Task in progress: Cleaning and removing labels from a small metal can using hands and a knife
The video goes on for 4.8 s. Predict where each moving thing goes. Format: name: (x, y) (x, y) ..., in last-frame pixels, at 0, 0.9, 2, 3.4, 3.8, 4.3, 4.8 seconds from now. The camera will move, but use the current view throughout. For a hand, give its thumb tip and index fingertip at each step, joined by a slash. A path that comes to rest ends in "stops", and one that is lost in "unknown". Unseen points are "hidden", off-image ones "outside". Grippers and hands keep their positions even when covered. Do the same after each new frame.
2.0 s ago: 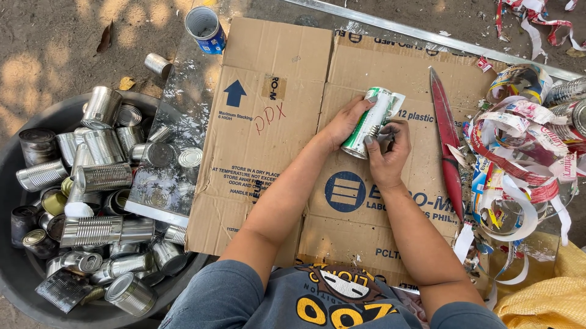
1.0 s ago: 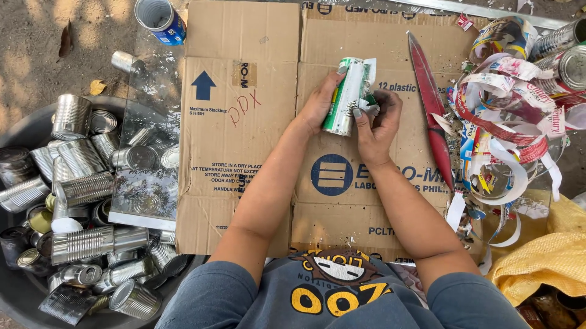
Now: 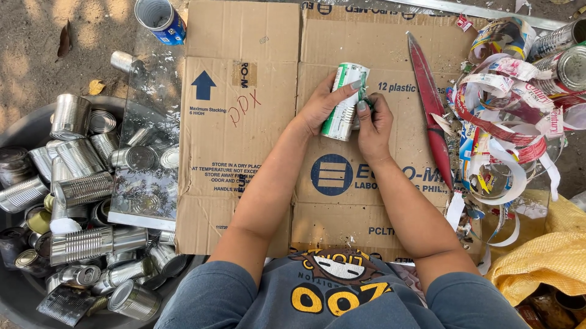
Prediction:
green and white paper label: (349, 99) (356, 95) (373, 88) (377, 88) (379, 90) (387, 84) (390, 85)
left hand: (355, 86)/(354, 77) (350, 80)/(356, 84) (362, 96)/(359, 75) (372, 99)/(359, 84) (367, 99)/(361, 85) (353, 85)/(357, 77) (355, 88)/(357, 81)
right hand: (362, 103)/(360, 109) (368, 98)/(363, 113) (357, 105)/(373, 96) (361, 99)/(370, 98) (371, 93)/(375, 97) (370, 98)/(383, 90) (380, 93)/(391, 83)

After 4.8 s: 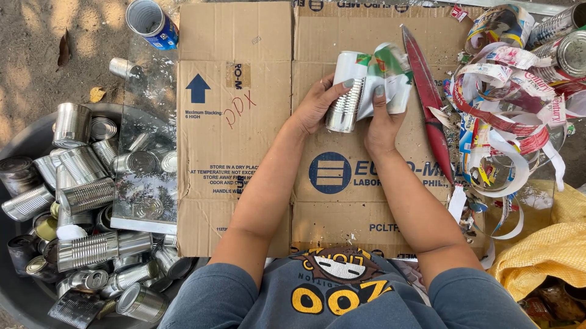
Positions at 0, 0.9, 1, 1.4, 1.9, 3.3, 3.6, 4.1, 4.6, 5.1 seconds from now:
green and white paper label: (385, 79) (379, 71) (384, 74) (380, 76) (386, 75) (383, 99) (381, 103) (387, 83) (381, 98) (378, 94)
narrow torn label strip: hidden hidden hidden hidden hidden (370, 71) (373, 74) (354, 54) (358, 57) (353, 52)
left hand: (350, 84)/(352, 76) (344, 77)/(348, 74) (357, 90)/(352, 74) (355, 89)/(350, 75) (347, 78)/(350, 72) (358, 110)/(355, 56) (360, 112)/(358, 57) (342, 81)/(348, 67) (349, 89)/(345, 64) (342, 83)/(341, 64)
right hand: (375, 87)/(387, 76) (350, 102)/(372, 81) (357, 96)/(378, 79) (342, 111)/(372, 79) (379, 90)/(385, 82) (376, 101)/(404, 76) (380, 96)/(386, 91) (370, 93)/(414, 71) (372, 94)/(382, 84) (365, 99)/(376, 85)

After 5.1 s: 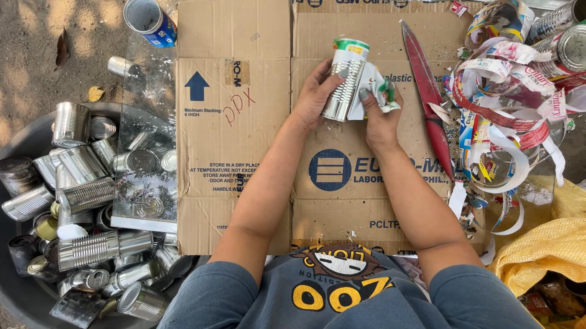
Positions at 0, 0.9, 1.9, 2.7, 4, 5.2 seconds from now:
slim ribbed metal can: (345, 80) (343, 89) (340, 90) (338, 98) (319, 92) (339, 93)
green and white paper label: (377, 90) (378, 91) (377, 93) (378, 101) (382, 96) (481, 69)
narrow torn label strip: (352, 48) (344, 58) (346, 60) (352, 67) (332, 59) (340, 63)
left hand: (341, 79)/(340, 60) (357, 87)/(351, 70) (348, 89)/(346, 69) (334, 85)/(346, 88) (309, 71)/(345, 62) (325, 83)/(342, 64)
right hand: (364, 96)/(376, 81) (359, 94)/(374, 77) (357, 100)/(369, 78) (379, 103)/(361, 97) (379, 99)/(386, 77) (426, 84)/(428, 74)

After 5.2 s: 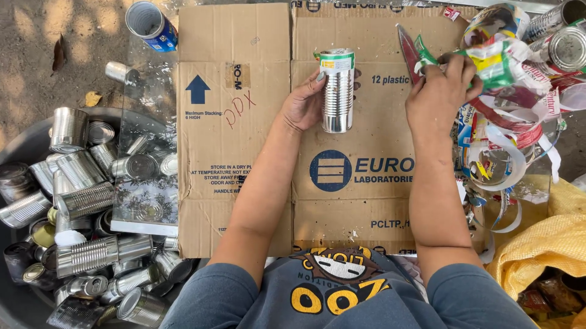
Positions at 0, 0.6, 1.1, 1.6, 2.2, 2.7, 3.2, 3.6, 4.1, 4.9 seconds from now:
slim ribbed metal can: (337, 91) (341, 95) (344, 95) (342, 95) (343, 95) (345, 97) (347, 98) stops
green and white paper label: (476, 66) (457, 59) stops
narrow torn label strip: (337, 62) (340, 74) (340, 80) (339, 78) (340, 78) (341, 82) (344, 81) stops
left hand: (322, 82)/(340, 63) (324, 83)/(336, 77) (334, 96)/(346, 76) (333, 95)/(346, 73) (334, 95)/(344, 76) (336, 98)/(347, 78) (340, 101)/(348, 77) (339, 95)/(349, 75) stops
right hand: (422, 82)/(424, 72) (340, 89)/(363, 59) (338, 89)/(359, 72) (339, 89)/(357, 69) (341, 87)/(358, 69) (357, 80)/(365, 65) (359, 78)/(364, 73) (365, 81)/(367, 73) (363, 80)/(365, 72) (358, 77)/(363, 70)

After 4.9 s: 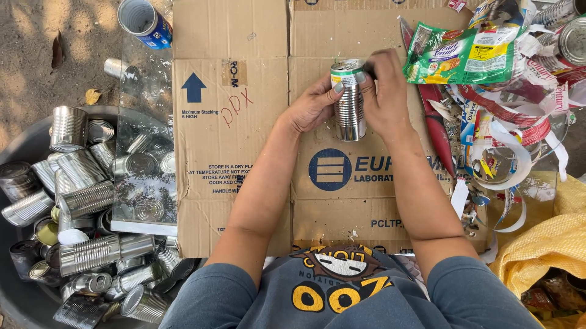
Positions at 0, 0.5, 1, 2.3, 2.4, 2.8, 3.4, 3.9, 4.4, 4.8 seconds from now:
slim ribbed metal can: (349, 100) (348, 100) (348, 102) (351, 103) (349, 101) (340, 96) (339, 91) (341, 93) (344, 94) (346, 95)
narrow torn label strip: (347, 76) (347, 74) (347, 74) (360, 75) (355, 73) (345, 68) (340, 63) (343, 67) (320, 59) (311, 55)
left hand: (342, 91)/(353, 74) (340, 89)/(351, 77) (342, 88)/(352, 79) (354, 105)/(358, 74) (349, 106)/(355, 73) (345, 91)/(335, 45) (346, 77)/(344, 43) (345, 84)/(353, 55) (329, 67)/(336, 69) (329, 69)/(319, 74)
right hand: (359, 75)/(363, 67) (367, 68)/(370, 66) (367, 80)/(366, 72) (418, 48)/(404, 71) (396, 54)/(402, 53) (354, 79)/(359, 51) (348, 81)/(345, 59) (344, 85)/(341, 77) (338, 90)/(369, 47) (342, 92)/(364, 49)

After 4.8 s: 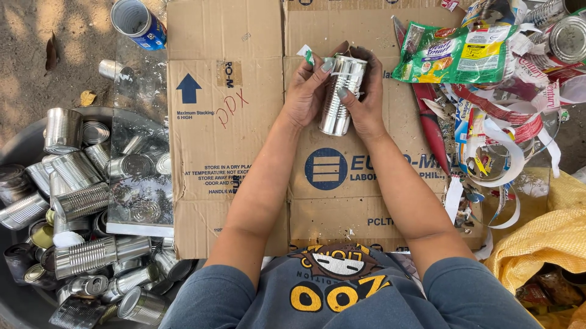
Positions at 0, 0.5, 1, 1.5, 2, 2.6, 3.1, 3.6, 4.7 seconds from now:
slim ribbed metal can: (343, 95) (343, 94) (358, 93) (364, 95) (359, 101) (359, 100) (355, 102) (355, 103) (352, 90)
narrow torn label strip: (309, 56) (305, 59) (315, 63) (319, 66) (321, 74) (337, 81) (344, 90) (346, 92) (341, 81)
left hand: (326, 70)/(316, 74) (326, 74)/(307, 74) (324, 74)/(307, 72) (327, 81)/(317, 70) (323, 77)/(318, 69) (349, 81)/(345, 78) (345, 78)/(342, 84) (343, 79)/(340, 86) (348, 87)/(345, 80)
right hand: (339, 92)/(361, 50) (342, 92)/(360, 50) (372, 77)/(368, 57) (387, 73)/(359, 62) (378, 74)/(348, 54) (377, 75)/(361, 48) (369, 75)/(354, 53) (372, 76)/(353, 53) (378, 72)/(364, 61)

